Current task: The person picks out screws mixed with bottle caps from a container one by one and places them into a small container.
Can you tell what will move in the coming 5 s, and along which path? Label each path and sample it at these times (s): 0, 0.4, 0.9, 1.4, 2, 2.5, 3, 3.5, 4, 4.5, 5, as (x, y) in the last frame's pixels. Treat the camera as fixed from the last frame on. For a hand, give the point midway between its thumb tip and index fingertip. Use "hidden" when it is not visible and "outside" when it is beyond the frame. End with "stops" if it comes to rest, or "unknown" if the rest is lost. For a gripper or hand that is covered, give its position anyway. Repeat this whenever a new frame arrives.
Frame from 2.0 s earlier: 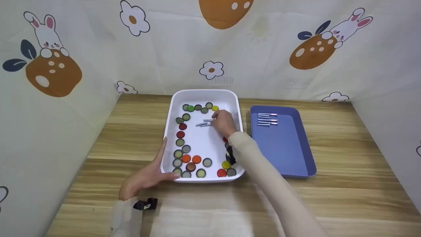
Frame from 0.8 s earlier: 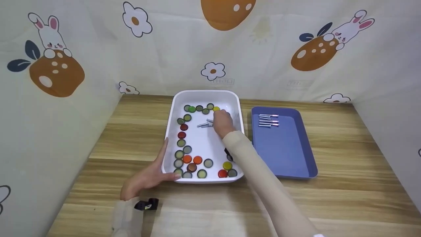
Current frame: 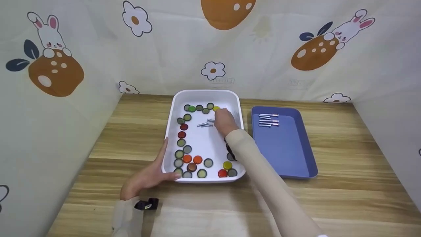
silver metal screw: (211, 120) (212, 119) (212, 114) (215, 112) (228, 110) (242, 111) (249, 114) (257, 120) (262, 128) stops
right hand: (215, 121) (215, 120) (215, 117) (217, 117) (230, 114) (244, 115) (251, 118) (259, 123) (264, 130) stops

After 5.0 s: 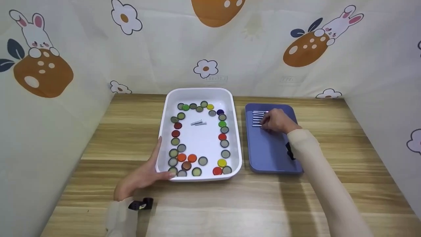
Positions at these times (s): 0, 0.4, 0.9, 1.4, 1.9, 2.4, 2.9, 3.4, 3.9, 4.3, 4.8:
right hand: (259, 129) (260, 129) (261, 127) (257, 127) (244, 121) (233, 116) (221, 116) (213, 116) (207, 115) (202, 114) (199, 113)

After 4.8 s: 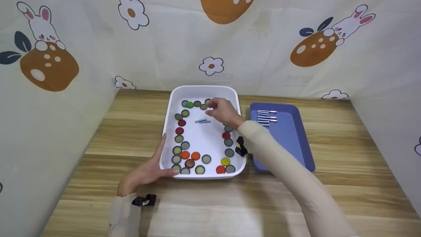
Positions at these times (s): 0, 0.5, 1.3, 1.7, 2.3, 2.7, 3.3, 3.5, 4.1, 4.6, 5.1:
silver metal screw: (201, 120) (201, 120) (201, 120) (201, 120) (200, 120) (200, 121) (200, 119) (200, 117) (205, 111) (209, 106) (221, 104)
right hand: (203, 111) (201, 113) (199, 116) (198, 118) (199, 122) (200, 123) (201, 121) (201, 119) (207, 113) (212, 109) (224, 107)

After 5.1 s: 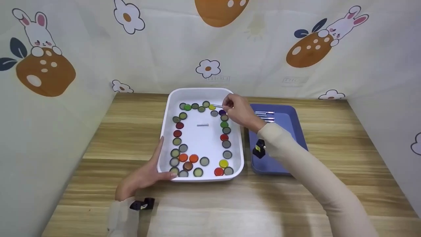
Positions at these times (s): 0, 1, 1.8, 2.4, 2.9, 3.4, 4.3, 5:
silver metal screw: (218, 106) (245, 111) (257, 125) (260, 129) stops
right hand: (221, 109) (248, 113) (259, 126) (263, 130) (262, 131) (261, 131) (255, 125) (240, 119)

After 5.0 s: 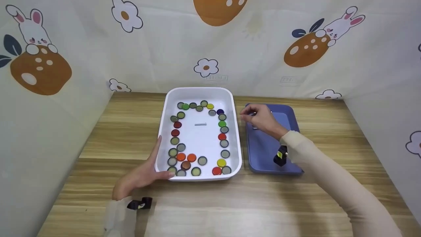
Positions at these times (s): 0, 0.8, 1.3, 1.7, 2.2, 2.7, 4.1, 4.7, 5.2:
right hand: (238, 118) (219, 115) (212, 111) (207, 108) (204, 109) (201, 119) (202, 130) (202, 130) (205, 123)

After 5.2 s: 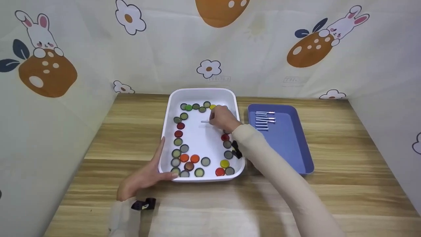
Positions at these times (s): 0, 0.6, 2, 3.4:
silver metal screw: (207, 121) (209, 114) (251, 118) (262, 132)
right hand: (208, 124) (210, 117) (252, 120) (264, 135)

